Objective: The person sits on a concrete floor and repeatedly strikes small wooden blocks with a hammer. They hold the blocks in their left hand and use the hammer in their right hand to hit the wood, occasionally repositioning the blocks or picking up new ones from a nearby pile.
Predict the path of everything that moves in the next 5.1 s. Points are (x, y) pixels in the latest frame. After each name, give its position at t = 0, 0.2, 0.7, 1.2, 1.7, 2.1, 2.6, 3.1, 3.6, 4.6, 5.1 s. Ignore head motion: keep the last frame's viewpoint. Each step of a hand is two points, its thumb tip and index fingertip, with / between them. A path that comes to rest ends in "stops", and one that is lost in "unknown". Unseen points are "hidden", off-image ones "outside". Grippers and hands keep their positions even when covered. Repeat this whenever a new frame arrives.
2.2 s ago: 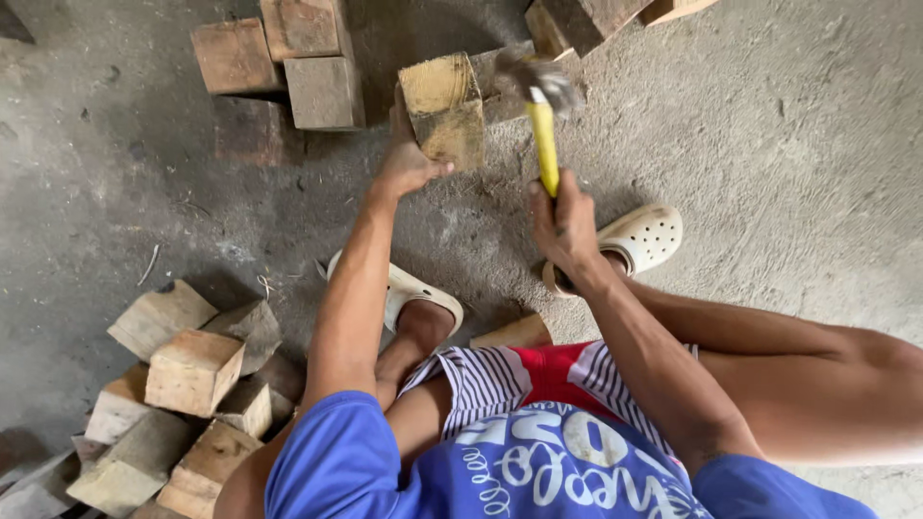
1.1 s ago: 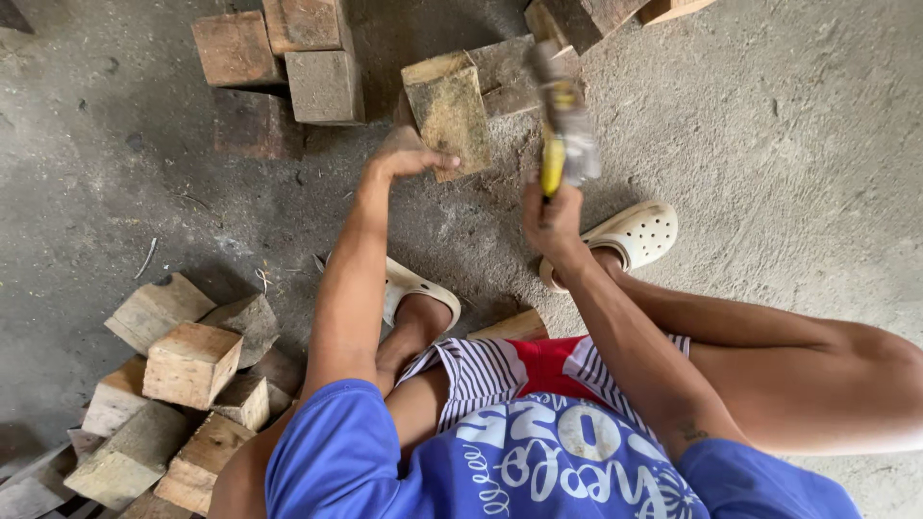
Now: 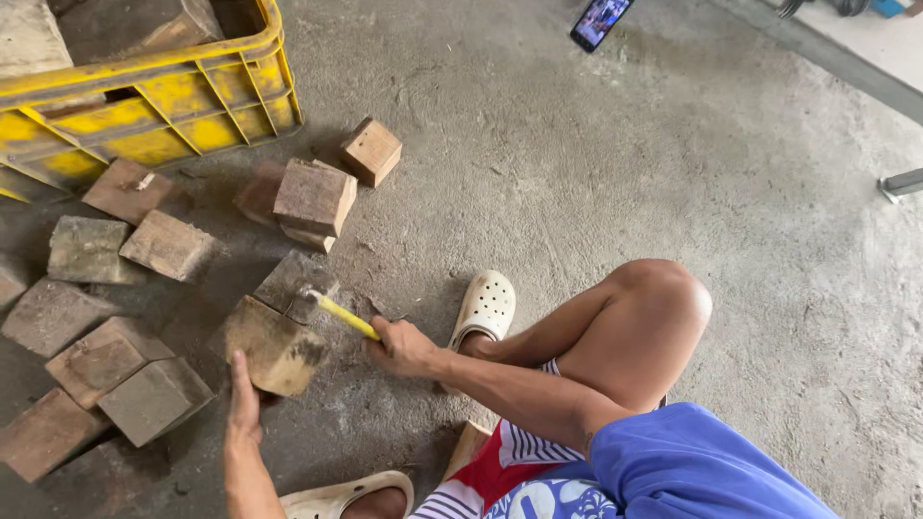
claw hammer with yellow and black handle: (340, 313) (349, 311) (343, 322) (352, 328) (347, 302) (310, 323) (346, 297) (383, 306) (357, 285) (332, 307) (332, 312)
pale yellowish wooden block with dark stain: (271, 347) (262, 346) (235, 341) (225, 342) (231, 346) (228, 348) (223, 339) (224, 355) (255, 361) (266, 352) (264, 360)
left hand: (239, 353)/(234, 348) (235, 363)/(232, 348) (230, 354)/(197, 343) (217, 361)/(235, 346) (219, 363)/(203, 357) (232, 370)/(195, 347) (225, 364)/(181, 352) (268, 381)/(176, 369) (267, 385)/(208, 375) (293, 375)/(238, 371) (255, 377)/(244, 372)
right hand: (370, 343)/(375, 335) (373, 343)/(379, 335) (371, 353)/(376, 343) (374, 361)/(385, 363) (363, 339)/(361, 344) (335, 337)/(350, 345) (369, 325)/(375, 333) (393, 324)/(407, 333) (372, 318)/(379, 330) (351, 329)/(370, 340) (354, 331)/(367, 341)

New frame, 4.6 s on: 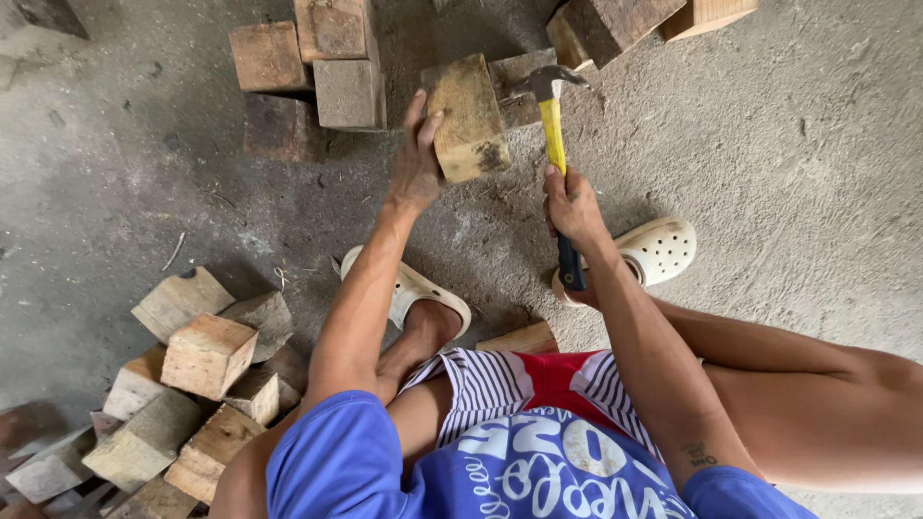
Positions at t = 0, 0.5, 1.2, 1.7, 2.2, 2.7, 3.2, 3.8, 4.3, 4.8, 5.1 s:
pale yellowish wooden block with dark stain: (466, 118) (460, 124) (461, 110) (463, 113) (457, 102) (461, 106) (461, 103) (460, 104) (458, 108) (464, 102) (460, 126)
left hand: (462, 157)/(439, 113) (451, 130)/(434, 118) (459, 148)/(431, 97) (473, 163)/(426, 89) (467, 148)/(420, 75) (468, 139)/(418, 73) (446, 99)/(425, 87) (472, 148)/(427, 78) (472, 157)/(428, 79) (469, 149)/(430, 72) (468, 149)/(426, 87)

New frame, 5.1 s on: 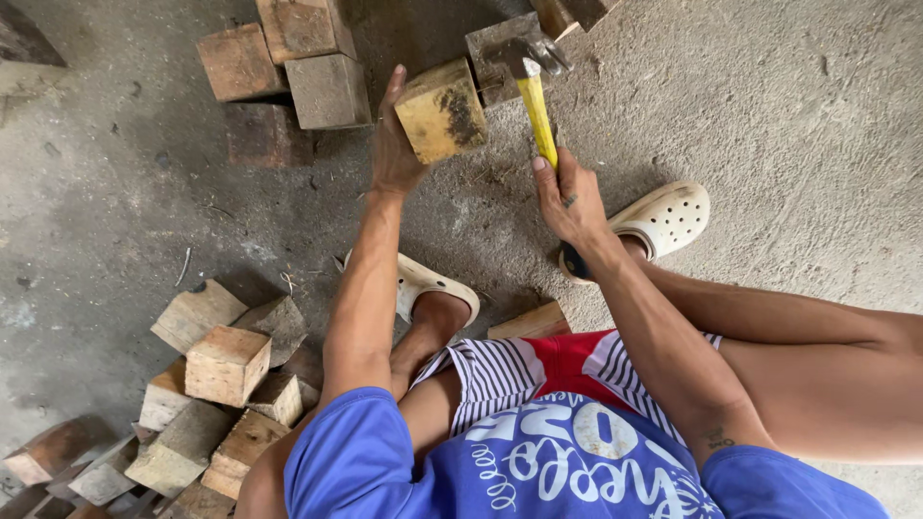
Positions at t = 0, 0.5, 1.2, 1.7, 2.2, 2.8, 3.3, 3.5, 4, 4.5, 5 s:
claw hammer with yellow and black handle: (538, 112) (534, 109) (567, 119) (575, 123) (559, 171) (563, 125) (521, 116) (575, 105) (606, 144) (624, 117) (635, 130)
pale yellowish wooden block with dark stain: (440, 112) (450, 113) (430, 119) (421, 138) (424, 134) (463, 87) (480, 88) (483, 79) (483, 73) (487, 74) (489, 81)
left hand: (452, 135)/(397, 77) (412, 134)/(410, 92) (431, 164)/(425, 140) (392, 175)/(392, 119) (412, 180)/(384, 120) (461, 137)/(413, 80) (471, 140)/(434, 80) (469, 138)/(435, 80) stops
right hand: (538, 159)/(546, 177) (538, 158)/(545, 175) (564, 154)/(564, 174) (568, 156)/(567, 175) (552, 185)/(545, 209) (551, 168)/(548, 183) (527, 153)/(529, 161) (548, 166)/(539, 166) (554, 179)/(542, 185) (569, 177)/(553, 183) (572, 177)/(554, 185)

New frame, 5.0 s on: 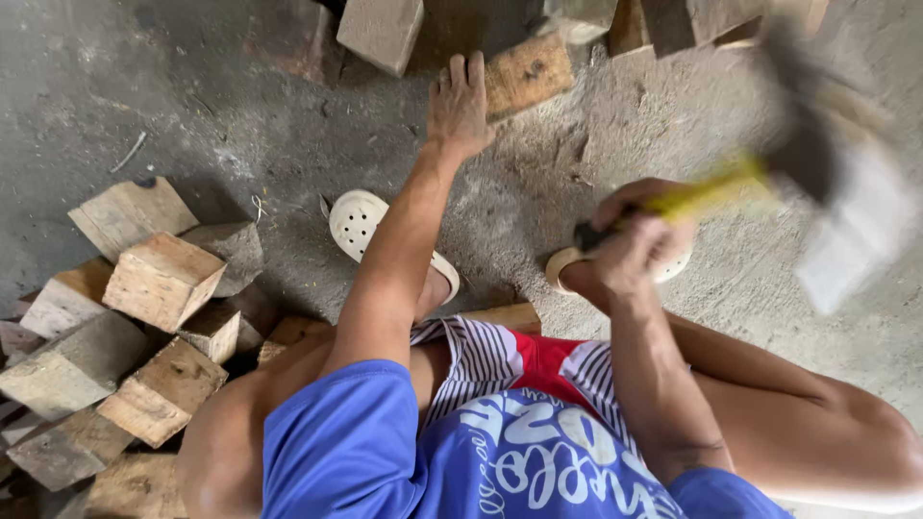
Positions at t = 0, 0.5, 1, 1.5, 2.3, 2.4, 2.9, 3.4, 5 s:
claw hammer with yellow and black handle: (724, 185) (665, 179) (663, 163) (669, 165) (592, 103) (611, 109) (571, 146) (547, 144) (584, 120)
pale yellowish wooden block with dark stain: (525, 76) (527, 85) (528, 79) (525, 78) (526, 90) (524, 79) (513, 95) (507, 86) (524, 56)
left hand: (483, 129)/(475, 59) (480, 124)/(480, 55) (481, 125)/(479, 54) (483, 130)/(478, 51) (489, 136)/(476, 45) (487, 137)/(478, 47) (484, 136)/(474, 54) (484, 128)/(472, 48) (471, 107)/(474, 34)
right hand: (645, 207)/(616, 208) (615, 207)/(594, 206) (610, 194)/(590, 197) (613, 184)/(592, 192) (577, 141)/(574, 153) (585, 148)/(580, 155) (557, 181)/(558, 200) (548, 180)/(548, 189) (585, 164)/(574, 161)

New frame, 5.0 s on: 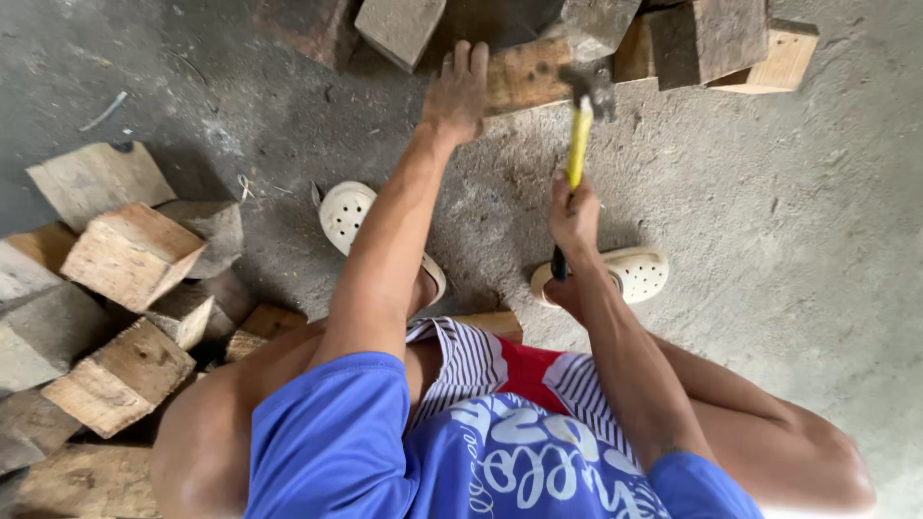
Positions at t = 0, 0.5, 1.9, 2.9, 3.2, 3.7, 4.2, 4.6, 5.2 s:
claw hammer with yellow and black handle: (578, 141) (702, 259) (554, 161) (585, 197) (582, 202) (597, 207) (588, 199) (572, 147) (587, 145)
pale yellowish wooden block with dark stain: (525, 76) (526, 87) (515, 71) (528, 122) (493, 87) (522, 96) (512, 98) (514, 106) (528, 122)
left hand: (469, 117)/(480, 49) (471, 122)/(481, 54) (456, 117)/(466, 47) (477, 79)/(492, 119) (434, 68)/(442, 105) (492, 133)/(456, 79) (497, 140)/(480, 84) (495, 144)/(477, 91) (500, 148)/(500, 106)
right hand: (576, 182)/(565, 179) (617, 222)/(601, 208) (535, 197)/(540, 180) (542, 224)/(553, 220) (541, 226)/(551, 223) (583, 219)/(576, 218) (576, 241)/(601, 197) (555, 202)/(589, 153) (559, 192)/(603, 148)

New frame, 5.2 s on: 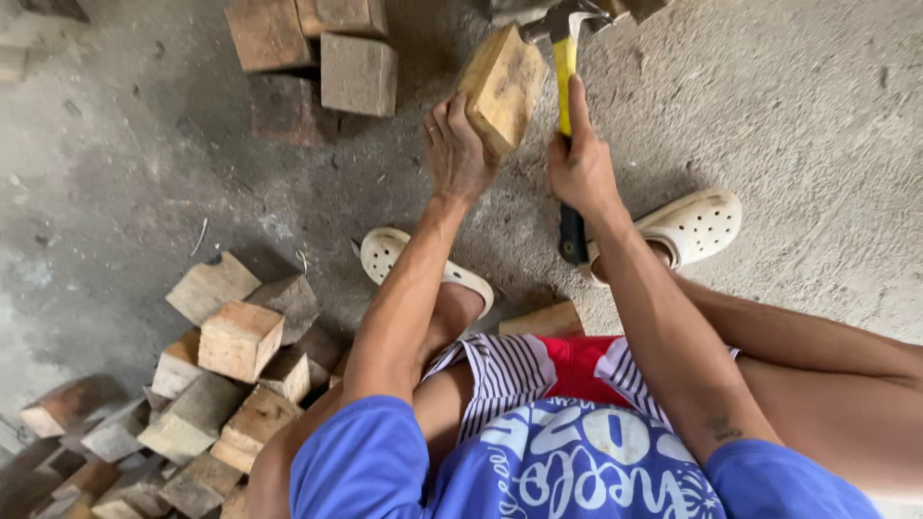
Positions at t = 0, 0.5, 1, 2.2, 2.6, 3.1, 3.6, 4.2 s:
claw hammer with yellow and black handle: (567, 87) (560, 136) (652, 119) (559, 119) (708, 99) (542, 119) (579, 95) (633, 132)
pale yellowish wooden block with dark stain: (500, 91) (498, 79) (508, 100) (497, 68) (474, 93) (491, 86) (491, 75) (467, 62)
left hand: (489, 126)/(459, 92) (487, 121)/(468, 87) (495, 135)/(463, 84) (510, 120)/(457, 43) (488, 143)/(441, 93) (495, 145)/(442, 98) (494, 142)/(438, 99) (496, 102)/(416, 35)
right hand: (558, 147)/(583, 82) (555, 188)/(579, 125) (618, 168)/(663, 117) (555, 183)/(568, 152) (633, 156)/(669, 122) (560, 163)/(565, 155) (571, 162)/(581, 156) (602, 167)/(612, 166)

